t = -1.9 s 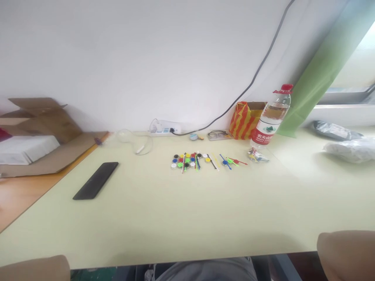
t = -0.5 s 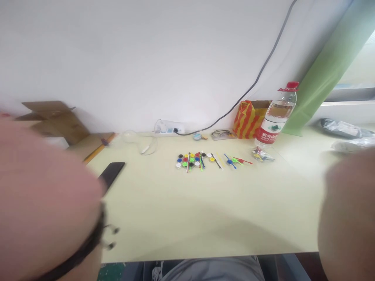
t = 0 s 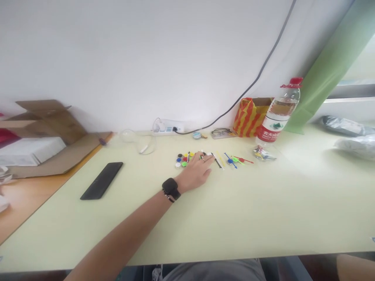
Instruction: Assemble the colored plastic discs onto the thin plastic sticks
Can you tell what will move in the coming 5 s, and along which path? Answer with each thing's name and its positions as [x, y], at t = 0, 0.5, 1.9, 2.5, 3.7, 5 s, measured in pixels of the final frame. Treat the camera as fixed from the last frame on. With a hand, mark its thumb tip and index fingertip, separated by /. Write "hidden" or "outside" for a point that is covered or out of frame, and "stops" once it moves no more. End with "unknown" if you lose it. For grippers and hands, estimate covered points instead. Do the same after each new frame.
yellow plastic stick: [221, 160] [221, 160] [206, 174] [205, 176] stops
left hand: [210, 170]/[217, 160] [211, 173]/[216, 170] [206, 184]/[206, 176] [206, 181]/[209, 175] [202, 178]/[204, 173] [202, 176]/[202, 169]

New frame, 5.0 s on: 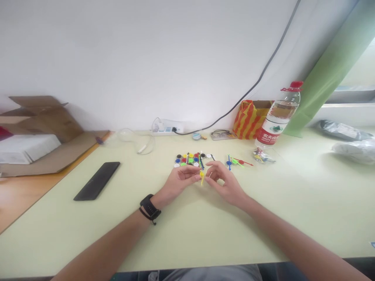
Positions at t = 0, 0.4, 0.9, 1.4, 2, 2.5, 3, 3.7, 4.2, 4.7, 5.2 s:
right hand: [207, 178]/[206, 166] [217, 168]/[214, 178] [206, 180]/[204, 169] [208, 177]/[215, 183] [207, 180]/[204, 171] [209, 181]/[209, 156] [211, 180]/[208, 158] [208, 177]/[204, 176] [210, 176]/[205, 168] [209, 176]/[218, 190] [205, 179]/[208, 178]

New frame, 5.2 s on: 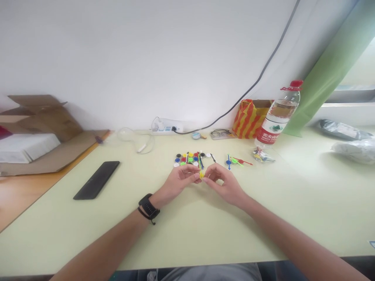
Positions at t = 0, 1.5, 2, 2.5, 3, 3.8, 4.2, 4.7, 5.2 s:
right hand: [205, 179]/[207, 178] [208, 176]/[208, 161] [206, 176]/[210, 179] [208, 178]/[206, 164] [209, 174]/[216, 182] [207, 174]/[208, 159] [209, 170]/[214, 175] [206, 180]/[205, 165] [205, 179]/[210, 184]

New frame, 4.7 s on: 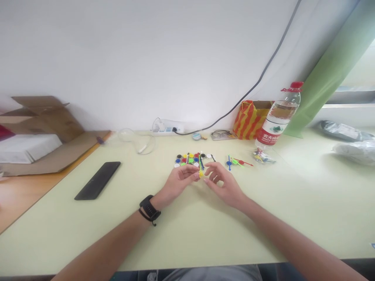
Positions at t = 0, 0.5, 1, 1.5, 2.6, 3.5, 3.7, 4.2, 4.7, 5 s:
black plastic stick: [213, 158] [213, 158] [213, 158] [213, 158] [213, 158] [213, 158] [214, 162] [216, 168] [213, 168] [211, 162]
left hand: [201, 175]/[201, 171] [201, 174]/[200, 170] [201, 175]/[201, 170] [201, 175]/[201, 171] [204, 178]/[205, 174] [196, 188]/[201, 193] [194, 190]/[199, 199] [190, 191]/[197, 200] [191, 191]/[201, 199] [190, 191]/[201, 198]
right hand: [206, 181]/[205, 166] [205, 180]/[210, 184] [207, 181]/[204, 173] [212, 175]/[212, 182] [207, 179]/[207, 181] [221, 166]/[217, 162] [219, 168]/[216, 167] [221, 167]/[218, 168] [219, 167]/[219, 170] [222, 165]/[219, 166]

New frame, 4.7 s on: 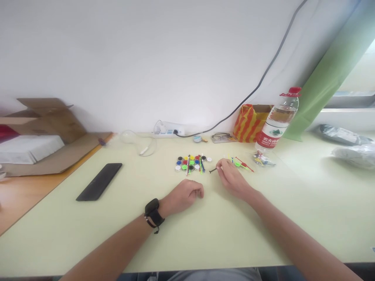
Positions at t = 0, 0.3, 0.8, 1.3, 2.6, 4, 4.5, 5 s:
black plastic stick: [215, 169] [213, 163] [217, 159] [209, 160] [215, 165] [216, 162] [219, 169] [214, 180]
black plastic disc: [204, 158] [204, 158] [204, 158] [204, 158] [206, 159] [208, 159] [210, 169] [205, 183]
left hand: [192, 192]/[202, 200] [191, 193]/[202, 200] [192, 192]/[203, 200] [192, 192]/[203, 200] [196, 187]/[208, 184] unknown
right hand: [220, 169]/[219, 172] [222, 168]/[219, 168] [223, 166]/[217, 165] [216, 172]/[209, 167] [214, 172]/[212, 173] [217, 170]/[215, 171] [219, 168]/[227, 176] [213, 176]/[226, 184]

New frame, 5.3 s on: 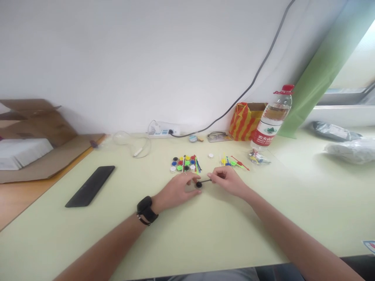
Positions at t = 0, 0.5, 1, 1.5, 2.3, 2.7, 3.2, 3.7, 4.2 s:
black plastic stick: [206, 181] [198, 178] [199, 181] [200, 183] stops
left hand: [200, 191]/[201, 180] [199, 184]/[201, 178] [194, 183]/[197, 183] [194, 186]/[198, 186] [197, 190]/[206, 185] [198, 192]/[204, 189] [191, 188]/[200, 175] [189, 177]/[195, 174] [190, 177]/[195, 175]
right hand: [207, 175]/[216, 186] [209, 183]/[206, 185] [204, 181]/[205, 182] [210, 184]/[206, 187] [211, 186]/[208, 188] [210, 186]/[209, 189] [213, 181]/[215, 184] [221, 172]/[220, 171] [225, 171]/[225, 166]

